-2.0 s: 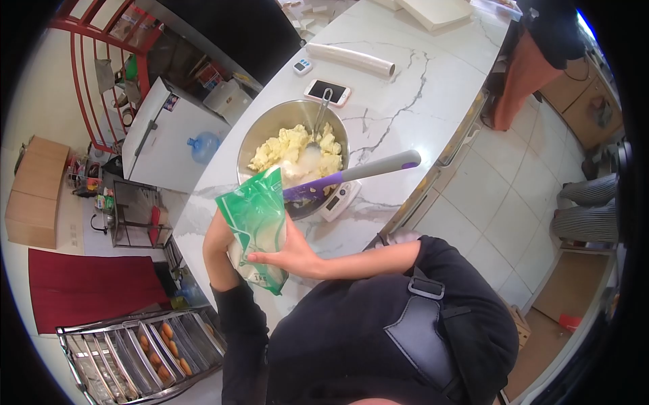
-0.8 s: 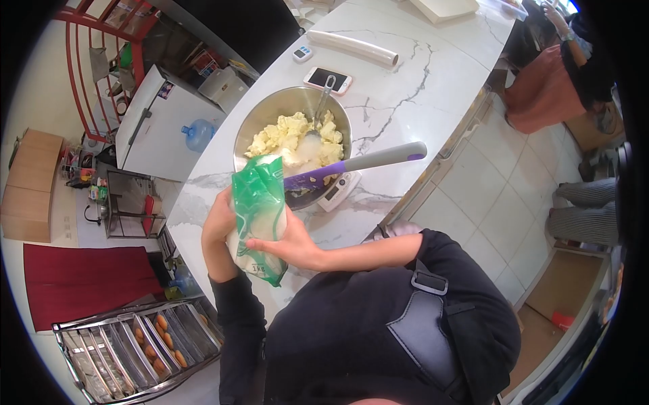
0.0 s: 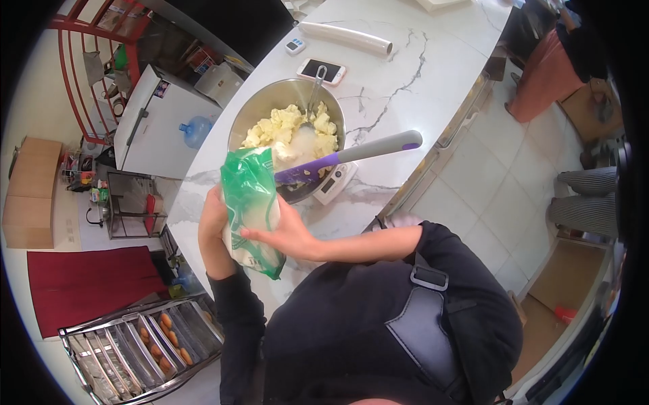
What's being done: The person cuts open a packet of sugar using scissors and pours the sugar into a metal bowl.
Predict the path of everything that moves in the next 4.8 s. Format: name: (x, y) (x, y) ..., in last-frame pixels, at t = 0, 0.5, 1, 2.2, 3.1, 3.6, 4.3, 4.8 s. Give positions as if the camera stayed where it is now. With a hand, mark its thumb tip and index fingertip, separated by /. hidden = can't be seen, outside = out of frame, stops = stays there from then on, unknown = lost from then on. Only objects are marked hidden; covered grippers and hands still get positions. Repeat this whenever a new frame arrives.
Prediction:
left hand: (243, 194)/(244, 180) (241, 190)/(244, 179) (239, 191)/(243, 182) (235, 184)/(245, 182) (241, 183)/(250, 177) (243, 190)/(248, 179) (247, 184)/(254, 178) (248, 186)/(255, 182)
right hand: (246, 228)/(255, 190) (247, 227)/(257, 189) (246, 233)/(256, 191) (246, 229)/(258, 192) (246, 234)/(263, 180) (250, 215)/(268, 173) (252, 208)/(269, 174) (250, 218)/(270, 174)

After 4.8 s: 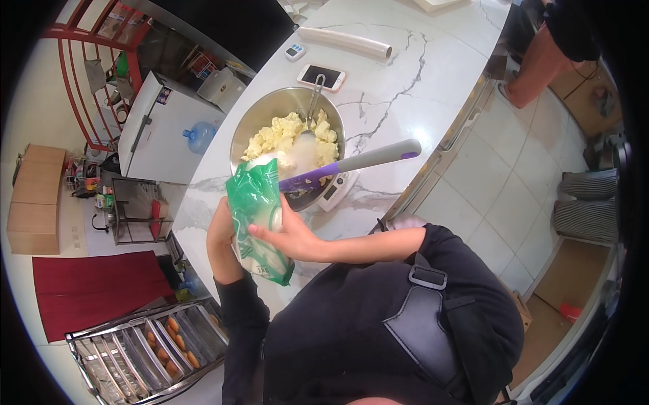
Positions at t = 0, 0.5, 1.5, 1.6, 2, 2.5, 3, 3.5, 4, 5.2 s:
left hand: (250, 196)/(257, 192) (249, 196)/(257, 188) (245, 193)/(253, 184) (243, 193)/(251, 183) (233, 191)/(246, 186) (247, 188)/(253, 177) (244, 190)/(250, 179) (245, 193)/(251, 184) (240, 187)/(247, 179) (245, 187)/(251, 182)
right hand: (252, 229)/(271, 185) (250, 231)/(273, 183) (250, 227)/(262, 192) (250, 227)/(263, 191) (253, 227)/(265, 191) (254, 222)/(267, 191) (255, 220)/(259, 200) (250, 226)/(261, 192) (250, 221)/(258, 197) (245, 222)/(251, 201)

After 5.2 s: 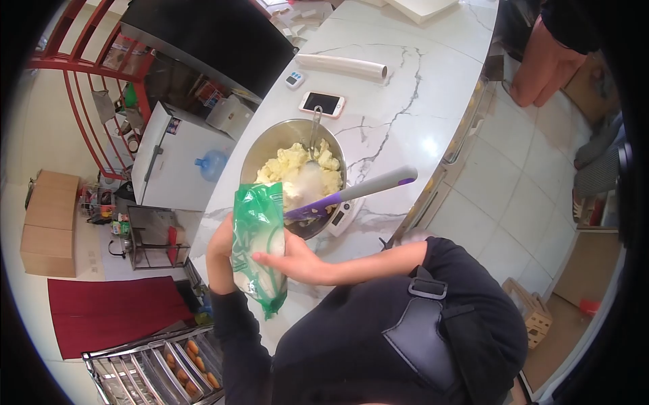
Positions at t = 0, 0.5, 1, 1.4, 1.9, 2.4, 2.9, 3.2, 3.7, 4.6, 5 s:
green and clear sugar packet: (260, 245) (263, 247) (264, 247) (269, 250) (291, 275) (296, 294) (284, 286) (234, 268) (237, 259) (240, 255) (246, 259)
left hand: (254, 220)/(260, 214) (246, 216)/(254, 213) (229, 203)/(256, 208) (230, 224)/(257, 222) (255, 276)/(276, 272) (247, 296)/(272, 268) (261, 290)/(266, 277) (256, 320)/(226, 275) (257, 307)/(215, 273) (246, 300)/(213, 258) (253, 303)/(217, 261)
right hand: (255, 254)/(260, 234) (256, 258)/(263, 230) (257, 267)/(270, 223) (274, 284)/(272, 236) (314, 291)/(294, 256) (323, 299)/(290, 273) (303, 308)/(283, 271) (249, 281)/(245, 248) (276, 298)/(243, 246) (267, 263)/(243, 253) (268, 266)/(247, 257)

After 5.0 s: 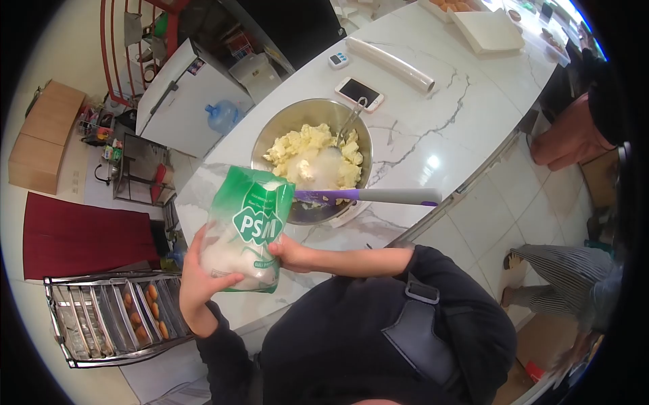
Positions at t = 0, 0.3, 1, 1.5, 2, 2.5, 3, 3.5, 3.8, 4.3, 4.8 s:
green and clear sugar packet: (247, 231) (253, 234) (252, 242) (253, 235) (255, 235) (256, 236) (256, 234) (256, 235) stops
left hand: (244, 279)/(216, 224) (235, 280)/(215, 222) (233, 198)/(224, 187) (234, 172)/(230, 165) (234, 168)/(230, 165) (229, 172)/(222, 169) (228, 167)/(223, 166) (226, 173)/(219, 172) (219, 183)/(212, 181) (209, 201)/(202, 197) (213, 194)/(206, 193)
right hand: (272, 245)/(246, 226) (271, 253)/(256, 224) (282, 257)/(258, 225) (278, 237)/(256, 225) (276, 245)/(258, 224) (272, 242)/(257, 223) (272, 241)/(258, 225) (271, 244)/(257, 224) (271, 247)/(257, 223) unknown

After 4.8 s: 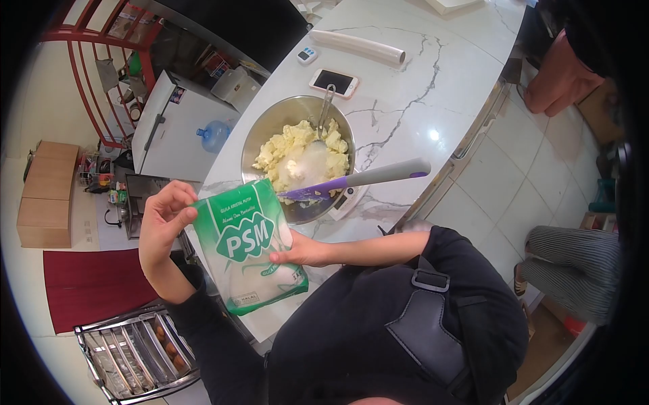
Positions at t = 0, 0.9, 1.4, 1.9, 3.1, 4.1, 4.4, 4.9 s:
left hand: (196, 213)/(191, 212) (196, 200)/(192, 202) (196, 194)/(192, 196) (197, 194)/(192, 197) (196, 209)/(192, 208) (199, 213)/(197, 212) (200, 224)/(197, 223) (203, 229)/(196, 227)

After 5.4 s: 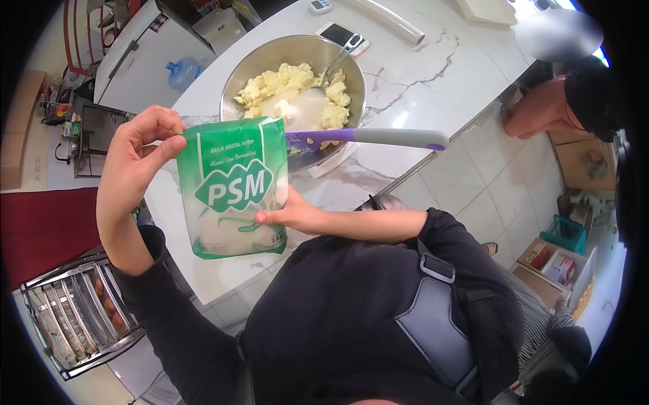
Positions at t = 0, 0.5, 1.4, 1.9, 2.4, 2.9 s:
green and clear sugar packet: (234, 189) (234, 190) (263, 235) (287, 253) (368, 283) (479, 205)
left hand: (185, 142)/(176, 140) (169, 187)/(161, 182) (280, 277)/(223, 237) (250, 253)/(266, 245) (326, 250)/(329, 250) (200, 206)/(225, 215)

